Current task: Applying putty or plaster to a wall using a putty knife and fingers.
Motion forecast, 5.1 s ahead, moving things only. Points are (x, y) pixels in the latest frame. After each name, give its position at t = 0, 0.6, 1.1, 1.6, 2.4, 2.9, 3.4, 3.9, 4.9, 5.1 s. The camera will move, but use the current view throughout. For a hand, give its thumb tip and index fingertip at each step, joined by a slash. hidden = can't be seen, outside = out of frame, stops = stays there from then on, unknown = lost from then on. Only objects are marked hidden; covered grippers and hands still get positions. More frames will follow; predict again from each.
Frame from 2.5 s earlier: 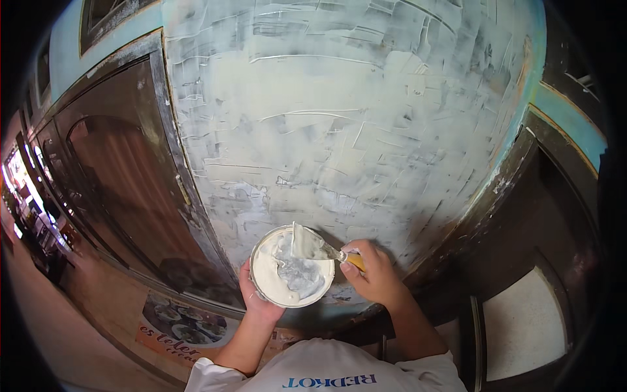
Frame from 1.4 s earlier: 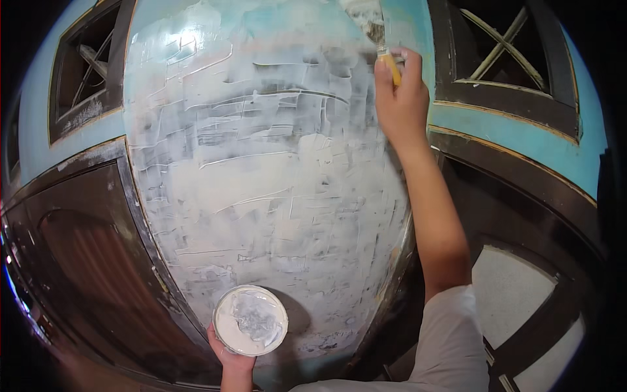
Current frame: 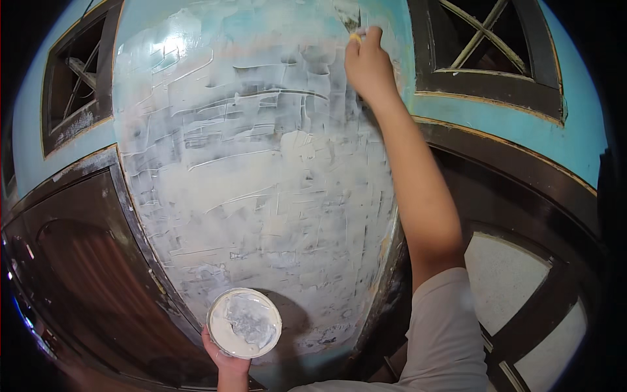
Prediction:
round tub of white putty: (244, 323) (243, 331) (244, 332) (244, 329) (240, 337) (250, 345) (253, 346) (260, 345) (262, 353) (250, 355)
yellow-handled putty knife: (352, 26) (326, 46) (326, 50) (335, 79) (278, 263) (285, 337) (279, 323) (286, 325) (280, 332) (273, 337)
left hand: (206, 325)/(221, 306) (206, 333)/(219, 315) (207, 335)/(221, 315) (210, 330)/(223, 312) (207, 336)/(220, 321) (215, 344)/(231, 329) (218, 348)/(235, 331) (223, 349)/(239, 331) (231, 365)/(239, 346) (219, 368)/(227, 349)
right hand: (353, 41)/(364, 34) (328, 71)/(339, 59) (326, 69)/(337, 58) (336, 102)/(345, 91) (301, 281)/(295, 263) (304, 335)/(298, 329) (298, 329)/(292, 319) (308, 329)/(301, 319) (296, 332)/(289, 325) (291, 336)/(284, 330)

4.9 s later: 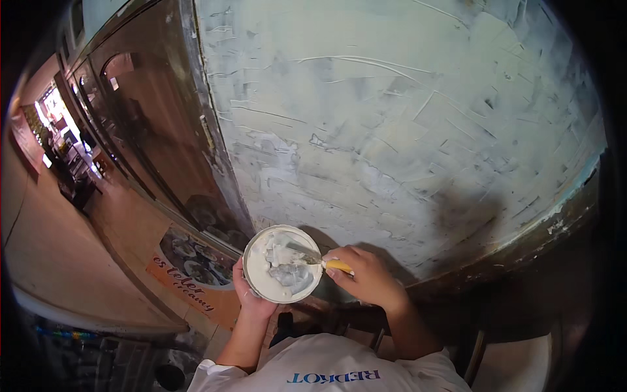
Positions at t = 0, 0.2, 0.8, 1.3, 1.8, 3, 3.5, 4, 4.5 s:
round tub of white putty: (282, 265) (269, 259) (255, 236) (260, 232) (259, 237) (269, 240) (264, 240) (273, 245) (288, 244)
yellow-handled putty knife: (316, 260) (306, 257) (309, 188) (300, 176) (284, 181) (342, 226) (316, 248) (317, 246) (341, 249)
left hand: (242, 259)/(265, 242) (228, 255)/(250, 239) (215, 226)/(240, 211) (222, 218)/(247, 207) (223, 222)/(248, 212) (234, 223)/(260, 214) (229, 224)/(256, 216) (238, 225)/(266, 219) (254, 220)/(282, 215)
right hand: (332, 271)/(330, 258) (325, 269)/(322, 257) (331, 215)/(322, 198) (328, 206)/(318, 187) (311, 212)/(297, 191) (369, 248)/(372, 228) (338, 265)/(334, 247) (335, 265)/(337, 249) (348, 268)/(355, 252)

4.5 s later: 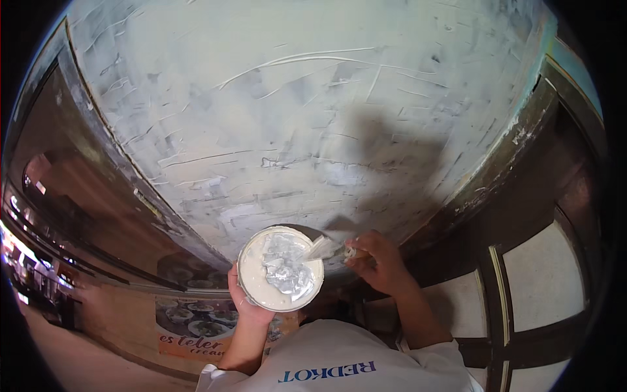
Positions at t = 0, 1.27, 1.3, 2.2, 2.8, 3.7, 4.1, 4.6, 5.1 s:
round tub of white putty: (280, 269) (281, 270) (280, 269) (289, 272) (294, 274) (298, 280) (297, 281) (295, 281) (301, 282)
yellow-handled putty knife: (334, 249) (381, 182) (386, 183) (392, 188) (420, 221) (389, 199) (385, 209) (402, 211) (400, 227)
right hand: (349, 262)/(348, 245) (396, 205)/(405, 194) (395, 203)/(404, 193) (401, 213)/(402, 213) (417, 233)/(412, 227) (392, 211)/(398, 219) (387, 219)/(391, 227) (402, 229)/(399, 227) (399, 244)/(394, 244)

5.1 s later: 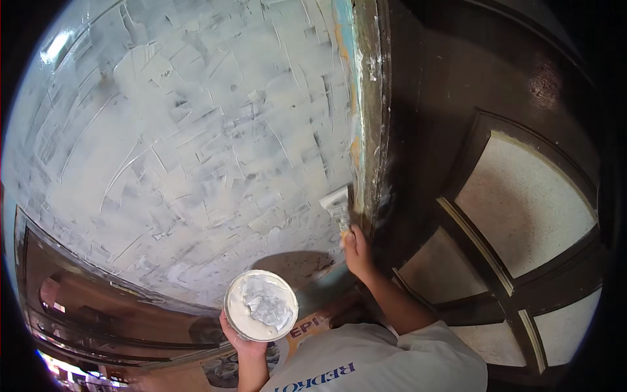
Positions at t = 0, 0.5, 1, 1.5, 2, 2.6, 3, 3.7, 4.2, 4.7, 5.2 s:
round tub of white putty: (261, 306) (264, 306) (265, 307) (274, 300) (275, 296) (275, 292) (273, 293) (270, 297) (273, 302) (303, 296) (307, 291)
yellow-handled putty knife: (342, 219) (337, 248) (347, 249) (340, 226) (342, 185) (331, 198) (338, 227) (336, 223) (350, 256) (355, 248) (357, 238)
left hand: (224, 310)/(238, 289) (226, 310)/(240, 289) (229, 312)/(241, 292) (234, 306)/(251, 283) (237, 301)/(252, 280) (235, 300)/(251, 278) (235, 300)/(250, 278) (234, 304)/(248, 283) (237, 308)/(250, 288) (270, 299)/(283, 282) (274, 294)/(288, 275)
right hand: (347, 236)/(345, 237) (343, 260)/(343, 258) (351, 263)/(351, 260) (343, 240)/(345, 239) (347, 204)/(347, 205) (336, 220)/(338, 215) (342, 242)/(343, 238) (339, 239)/(342, 238) (356, 268)/(354, 265) (360, 258)/(359, 250) (361, 251)/(361, 245)

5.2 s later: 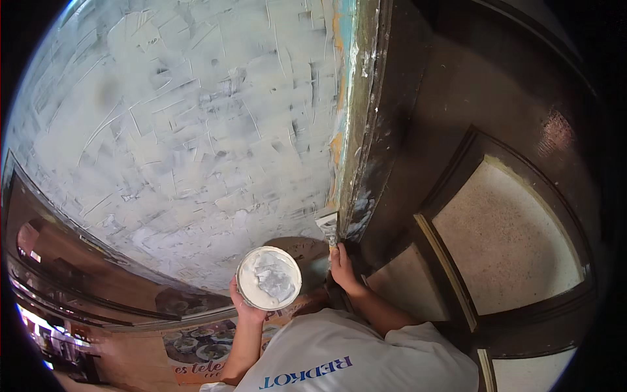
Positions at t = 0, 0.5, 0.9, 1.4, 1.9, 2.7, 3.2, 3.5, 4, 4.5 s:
round tub of white putty: (268, 278) (275, 276) (263, 281) (219, 287) (205, 286) (204, 288) (217, 292) (202, 289) (197, 285) (197, 283)
yellow-handled putty knife: (331, 235) (329, 197) (327, 250) (240, 271) (225, 279) (208, 267) (196, 276) (213, 273) (212, 298) (204, 279)
left hand: (235, 275)/(253, 259) (239, 274)/(259, 258) (231, 280)/(247, 264) (188, 296)/(200, 276) (177, 303)/(188, 280) (175, 302)/(187, 279) (183, 295)/(199, 276) (175, 296)/(188, 277) (175, 300)/(181, 282) (174, 298)/(180, 280)
right hand: (332, 250)/(334, 243) (330, 213)/(332, 207) (326, 263)/(327, 256) (267, 266)/(255, 255) (255, 283)/(236, 273) (238, 272)/(219, 264) (220, 267)/(205, 267) (233, 261)/(220, 259) (230, 300)/(219, 294) (220, 282)/(209, 273)

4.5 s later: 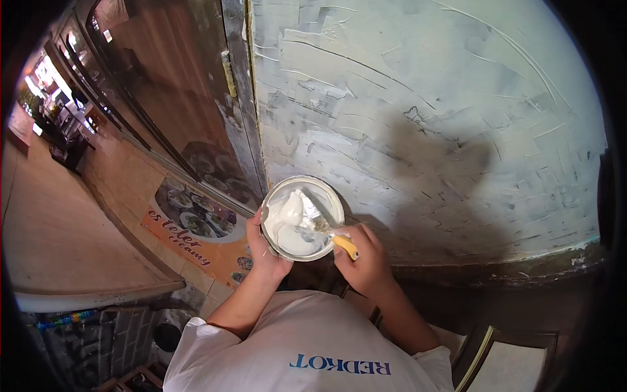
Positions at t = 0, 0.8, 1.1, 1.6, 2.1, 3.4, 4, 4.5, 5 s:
round tub of white putty: (302, 218) (296, 221) (289, 221) (276, 207) (264, 194) (277, 197) (280, 198) (279, 204) (291, 207)
yellow-handled putty knife: (325, 230) (330, 222) (322, 221) (299, 214) (299, 194) (384, 162) (404, 177) (369, 143) (357, 94)
left hand: (259, 210)/(283, 196) (253, 213)/(279, 199) (246, 214)/(272, 201) unknown
right hand: (340, 248)/(339, 233) (349, 245)/(343, 234) (343, 243)/(337, 229) (319, 231)/(315, 214) (322, 216)/(314, 195) (412, 198)/(409, 175) (429, 217)/(426, 192) (402, 190)/(394, 159) (398, 151)/(391, 112)

